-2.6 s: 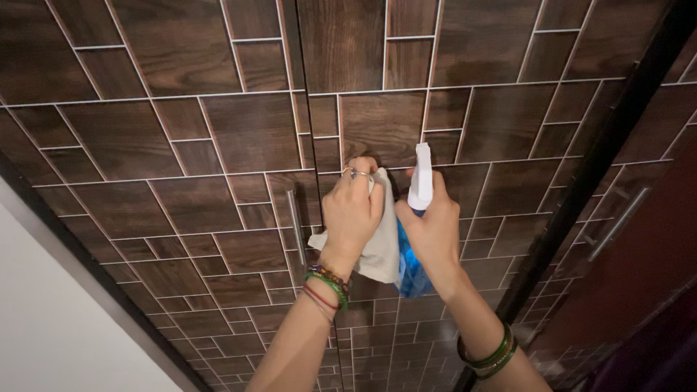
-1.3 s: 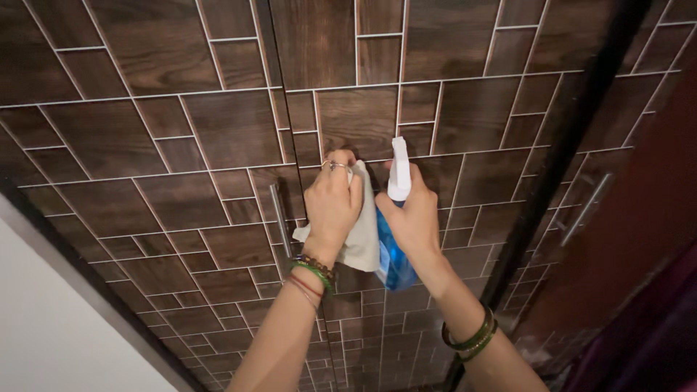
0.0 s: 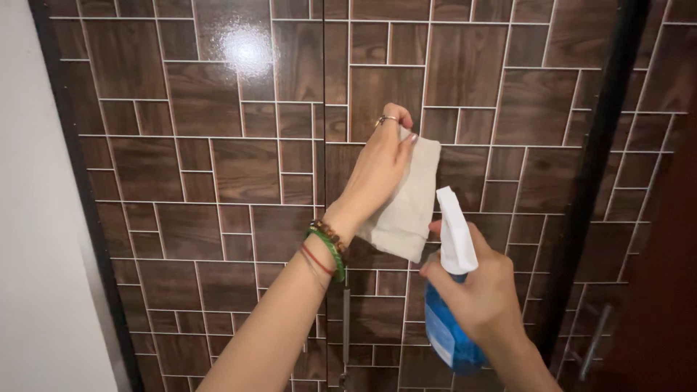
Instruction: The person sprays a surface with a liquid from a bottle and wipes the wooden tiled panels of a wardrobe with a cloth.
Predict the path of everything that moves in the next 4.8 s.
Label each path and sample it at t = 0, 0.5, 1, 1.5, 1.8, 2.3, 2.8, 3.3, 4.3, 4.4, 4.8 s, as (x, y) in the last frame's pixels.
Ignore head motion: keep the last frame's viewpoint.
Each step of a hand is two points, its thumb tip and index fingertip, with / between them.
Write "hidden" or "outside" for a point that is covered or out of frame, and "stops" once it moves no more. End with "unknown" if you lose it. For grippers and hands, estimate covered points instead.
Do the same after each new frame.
off-white cloth: (409, 201) (395, 204) (342, 223) (201, 252) (145, 262) (192, 244) (321, 277) (410, 294) outside outside hidden
blue spray bottle with white nozzle: (453, 296) (457, 282) (512, 299) (311, 256) (261, 290) (342, 290) (469, 279) outside hidden hidden hidden
left hand: (411, 136)/(405, 123) (396, 140)/(387, 127) (334, 161)/(325, 148) (170, 192)/(152, 182) (108, 201)/(89, 191) (179, 186)/(161, 175) (329, 220)/(323, 208) (409, 247)/(407, 234) outside unknown
right hand: (434, 264)/(436, 228) (433, 255)/(442, 225) (492, 269)/(515, 241) (286, 228)/(291, 199) (232, 276)/(233, 243) (330, 279)/(337, 243) (467, 242)/(482, 216) outside/(489, 363) unknown

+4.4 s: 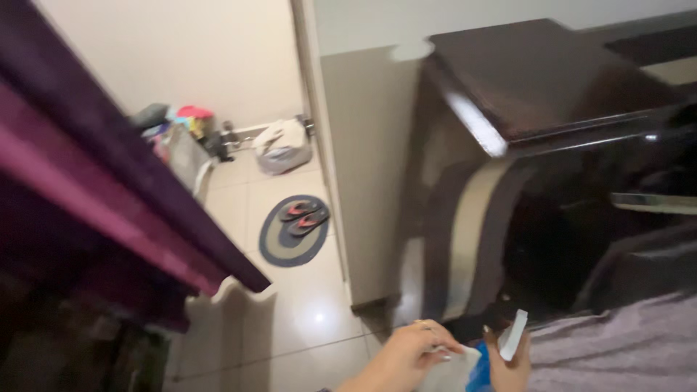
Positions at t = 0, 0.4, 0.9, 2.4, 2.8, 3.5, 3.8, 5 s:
off-white cloth: (449, 372) outside (523, 369) hidden hidden hidden hidden outside
blue spray bottle with white nozzle: (493, 357) (505, 340) (535, 323) hidden hidden hidden hidden hidden
left hand: (446, 362)/(458, 352) (511, 388)/(526, 378) (510, 361)/(537, 344) unknown
right hand: (483, 331)/(503, 323) (464, 338)/(472, 329) (504, 326)/(516, 321) unknown

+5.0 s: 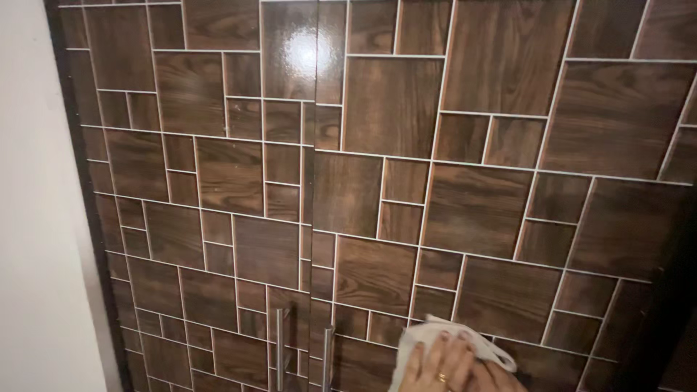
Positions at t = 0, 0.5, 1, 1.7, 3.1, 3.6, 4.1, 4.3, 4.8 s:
off-white cloth: (449, 346) (456, 140) (390, 50) (237, 74) (144, 83) (170, 129) (242, 161) (249, 186) (240, 245)
left hand: (466, 362)/(471, 342) (466, 159)/(461, 104) (392, 53)/outside (240, 73)/(228, 21) (152, 95)/(118, 46) (184, 137)/(167, 99) (243, 175)/(241, 129) (254, 198)/(249, 154) (239, 266)/(245, 237)
right hand: (457, 347)/(460, 329) (483, 142)/(476, 120) (408, 20)/(413, 19) (238, 53)/(239, 49) (136, 85)/(123, 51) (171, 128)/(170, 110) (248, 161)/(251, 149) (254, 187)/(257, 177) (245, 257)/(251, 254)

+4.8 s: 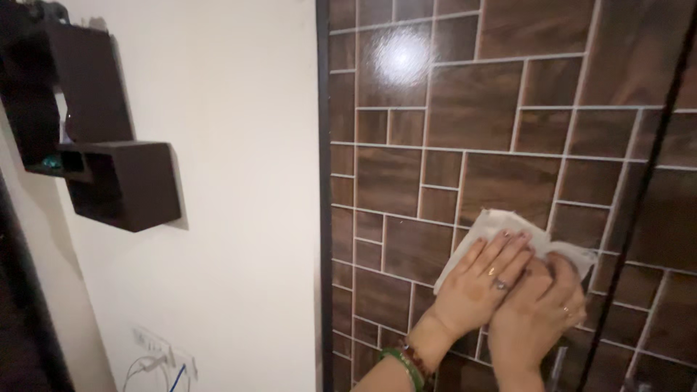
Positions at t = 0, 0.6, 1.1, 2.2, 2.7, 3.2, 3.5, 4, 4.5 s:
off-white cloth: (512, 256) (389, 236) (360, 289) (403, 370) (376, 268) (464, 200) (419, 272) (402, 107) (492, 143)
left hand: (509, 280)/(525, 248) (386, 248)/(383, 218) (361, 310)/(360, 283) (416, 387)/(420, 380) (379, 283)/(366, 256) (464, 225)/(470, 194) (423, 290)/(419, 263) (404, 125)/(390, 86) (499, 172)/(502, 131)
right hand: (519, 271)/(530, 269) (386, 245)/(388, 217) (373, 311)/(371, 289) (427, 357)/(435, 354) (373, 284)/(371, 262) (468, 211)/(492, 196) (419, 273)/(421, 257) (402, 111)/(394, 73) (508, 155)/(523, 116)

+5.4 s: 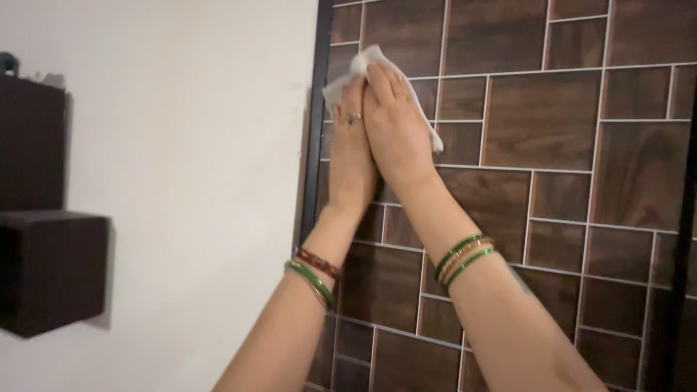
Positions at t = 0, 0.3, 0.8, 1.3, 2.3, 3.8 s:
off-white cloth: (378, 100) (407, 30) outside (544, 42) (420, 214) (508, 361)
left hand: (381, 120)/(360, 71) (405, 49)/outside (519, 4)/outside (549, 66)/(563, 17) (407, 239)/(409, 195) outside/(521, 357)
right hand: (375, 105)/(371, 75) (407, 30)/(402, 10) outside (561, 53)/(565, 24) (415, 236)/(422, 196) (519, 380)/(544, 351)

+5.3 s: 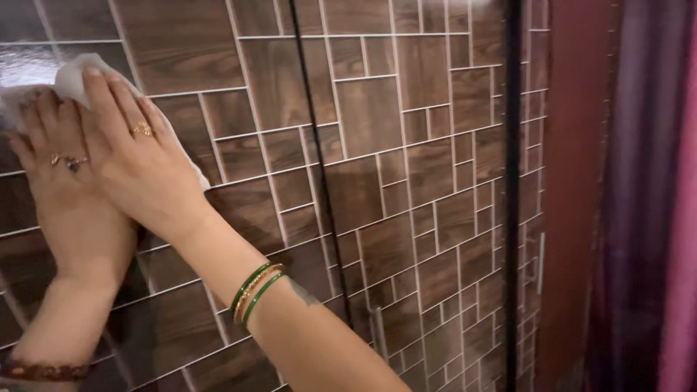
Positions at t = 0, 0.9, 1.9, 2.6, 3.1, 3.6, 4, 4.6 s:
off-white cloth: (93, 125) (271, 236) outside (119, 249) (247, 238) (242, 335) outside (68, 288)
left hand: (118, 149)/(77, 94) (273, 257)/(275, 224) outside (146, 275)/(118, 239) (257, 257)/(253, 217) (241, 353)/(242, 321) outside/(164, 381) (57, 322)/(26, 287)
right hand: (101, 148)/(89, 95) (274, 251)/(298, 208) outside (121, 256)/(118, 212) (251, 242)/(262, 216) (253, 326)/(275, 300) outside/(140, 391) (59, 299)/(48, 273)

